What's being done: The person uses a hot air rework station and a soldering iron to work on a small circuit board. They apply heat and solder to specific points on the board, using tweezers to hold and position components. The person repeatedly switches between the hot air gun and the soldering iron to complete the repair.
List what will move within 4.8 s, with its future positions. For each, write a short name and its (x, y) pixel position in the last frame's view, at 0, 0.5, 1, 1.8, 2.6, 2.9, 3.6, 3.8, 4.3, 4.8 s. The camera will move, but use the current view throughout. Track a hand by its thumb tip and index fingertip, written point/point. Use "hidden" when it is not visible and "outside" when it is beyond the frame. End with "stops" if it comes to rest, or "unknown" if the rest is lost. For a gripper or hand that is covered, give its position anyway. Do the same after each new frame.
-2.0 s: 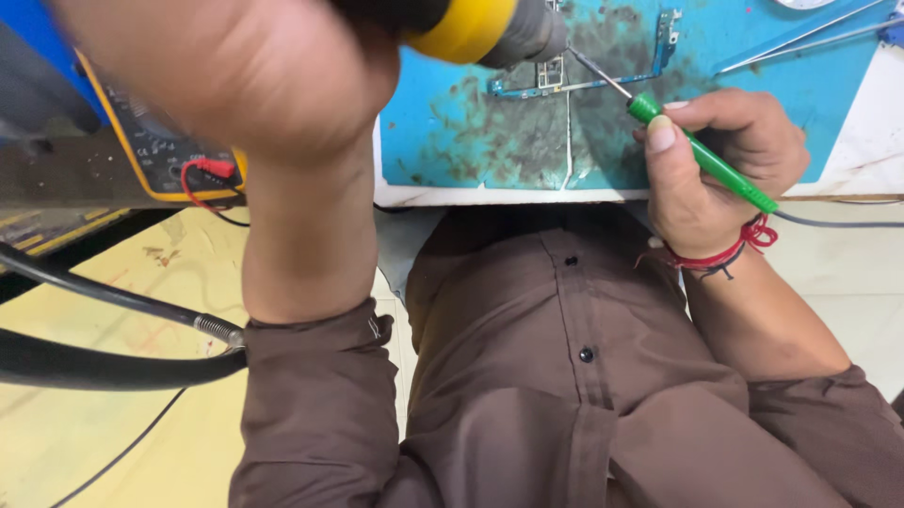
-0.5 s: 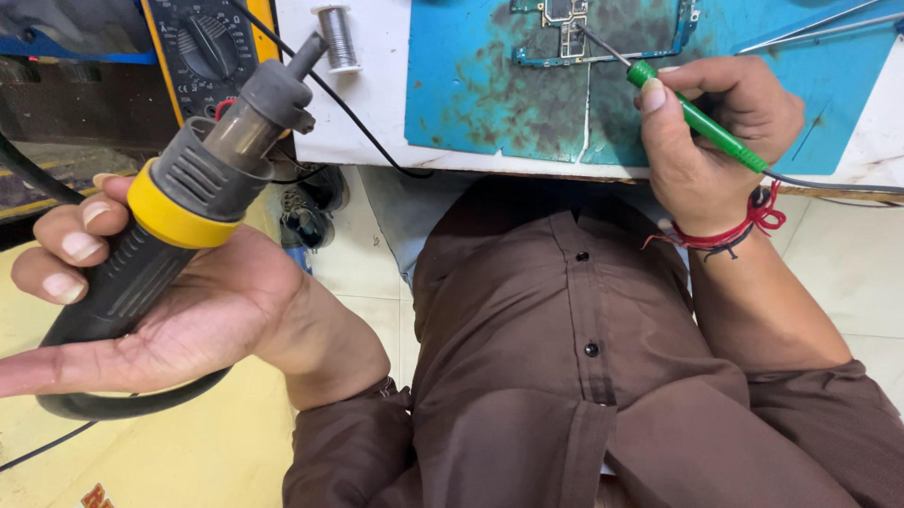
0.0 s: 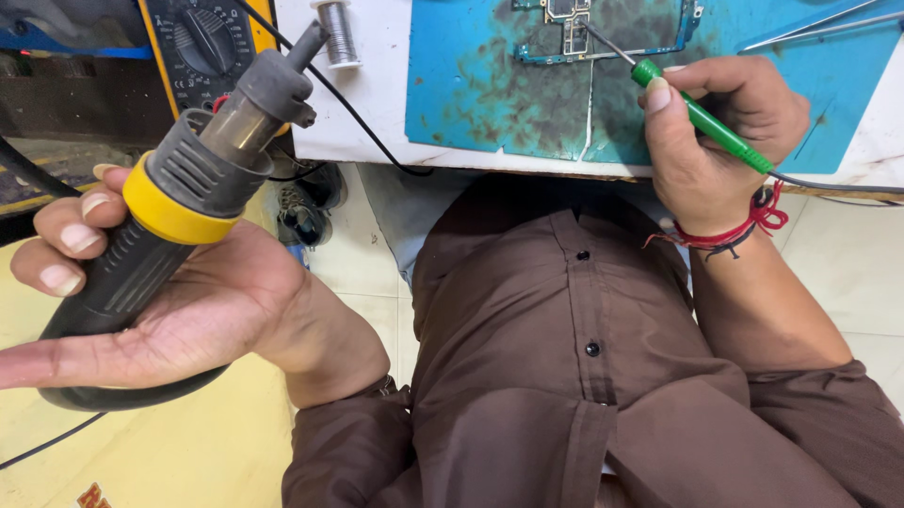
black and yellow hot air gun: (172, 212) (153, 211) outside outside stops
green soldering iron: (688, 109) (686, 108) (696, 108) (826, 30) (809, 126) (825, 64) (772, 65) (770, 64) (761, 66) (760, 66)
metal tweezers: (831, 24) (831, 24) (831, 24) (848, 3) (675, 137) outside outside outside outside outside
left hand: outside/(81, 276) outside/(52, 273) outside/(22, 112) (149, 155)/(226, 128) (647, 118)/(693, 67) outside outside outside outside outside
right hand: (664, 82)/(676, 82) (659, 81)/(672, 82) (674, 85)/(684, 82) (812, 69)/(791, 51) (712, 159)/(786, 144) (735, 130)/(807, 79) (711, 112)/(749, 78) (709, 110)/(746, 79) (702, 105)/(737, 75) (706, 103)/(735, 78)

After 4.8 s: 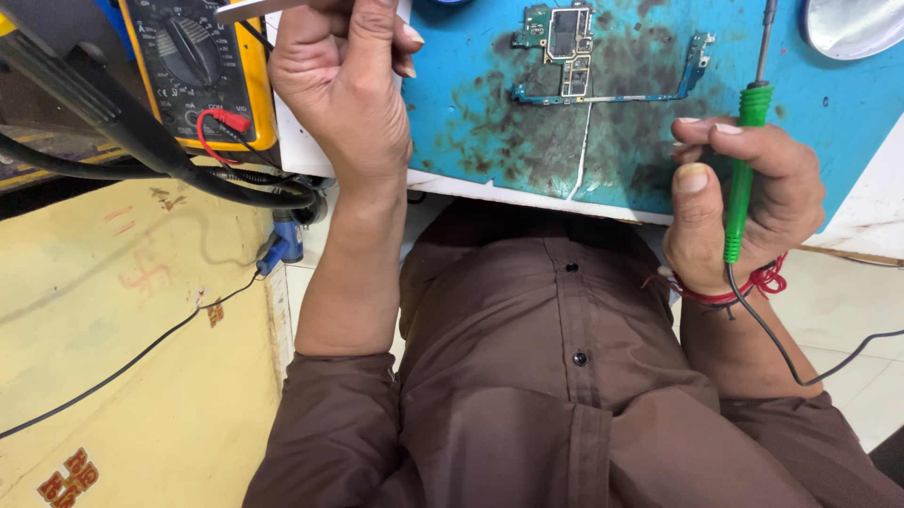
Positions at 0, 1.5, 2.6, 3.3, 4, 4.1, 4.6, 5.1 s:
green soldering iron: (750, 133) (685, 160) (681, 161) (682, 160) (681, 167) (683, 169) (662, 193) (668, 163)
metal tweezers: (268, 6) (501, 70) (497, 72) (497, 72) (504, 75) (502, 77) (429, 113) (343, 102)
left hand: outside/(382, 8) (547, 67)/(541, 49) (541, 67)/(536, 52) (543, 65)/(536, 52) (547, 71)/(541, 52) (548, 71)/(543, 53) (482, 100)/(477, 80) (396, 84)/(387, 67)
right hand: (695, 164)/(725, 140) (656, 135)/(680, 134) (648, 133)/(671, 134) (650, 133)/(673, 133) (647, 134)/(669, 140) (649, 136)/(669, 144) (617, 158)/(634, 153) (613, 130)/(626, 124)

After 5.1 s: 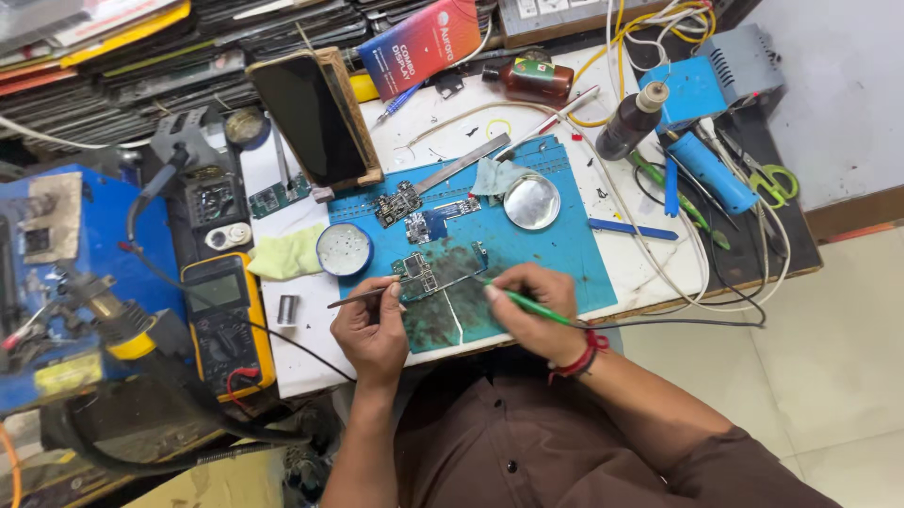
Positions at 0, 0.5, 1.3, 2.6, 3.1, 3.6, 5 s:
green soldering iron: (523, 301) (626, 328) (644, 306) hidden hidden hidden hidden
metal tweezers: (370, 294) (443, 257) (423, 264) (429, 272) (409, 340) (338, 372) (448, 256)
grey soldering iron: (155, 183) (155, 183) (155, 183) (155, 183) hidden hidden (547, 265)
left hand: (394, 284)/(390, 278) (461, 260)/(459, 256) (445, 262)/(440, 252) (457, 271)/(452, 256) (425, 334)/(412, 321) (326, 393)/(311, 374) (469, 250)/(464, 243)
right hand: (493, 289)/(498, 287) (592, 311)/(600, 309) (615, 284)/(621, 288) outside (383, 177)/(388, 164) unknown

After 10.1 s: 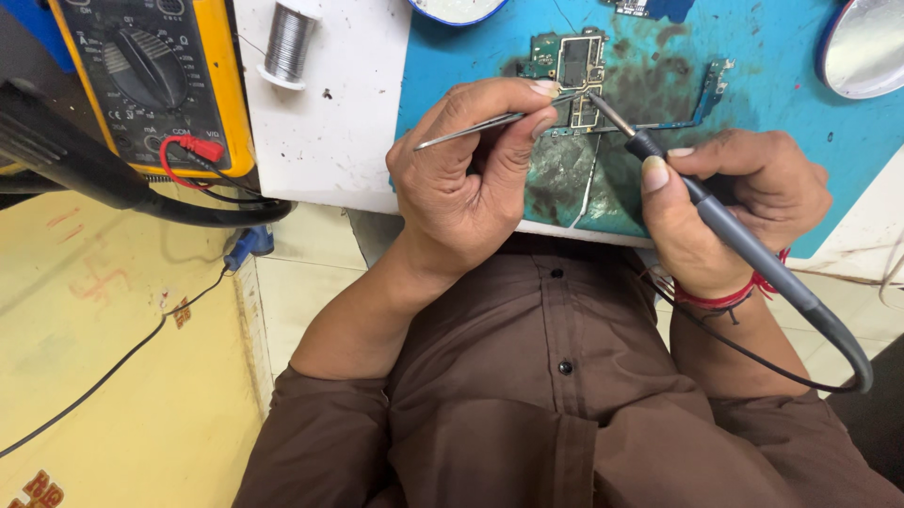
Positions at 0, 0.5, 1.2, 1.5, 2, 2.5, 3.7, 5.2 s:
right hand: (658, 167)/(692, 157) (660, 161)/(696, 158) (650, 175)/(679, 169) stops

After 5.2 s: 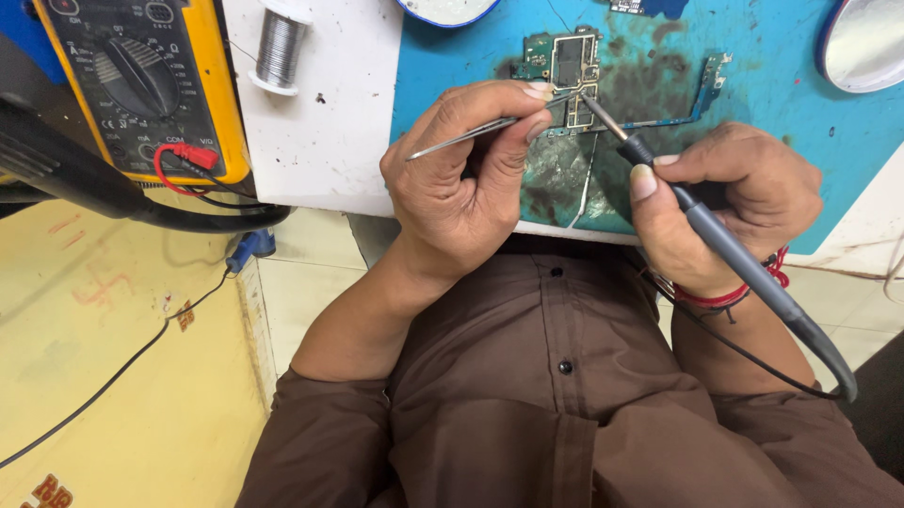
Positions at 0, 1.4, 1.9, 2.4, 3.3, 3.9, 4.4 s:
right hand: (649, 170)/(680, 168) (630, 183)/(651, 174) (629, 179)/(650, 172) (633, 178)/(653, 171) (634, 178)/(654, 171) (652, 171)/(682, 168) (629, 165)/(659, 167)

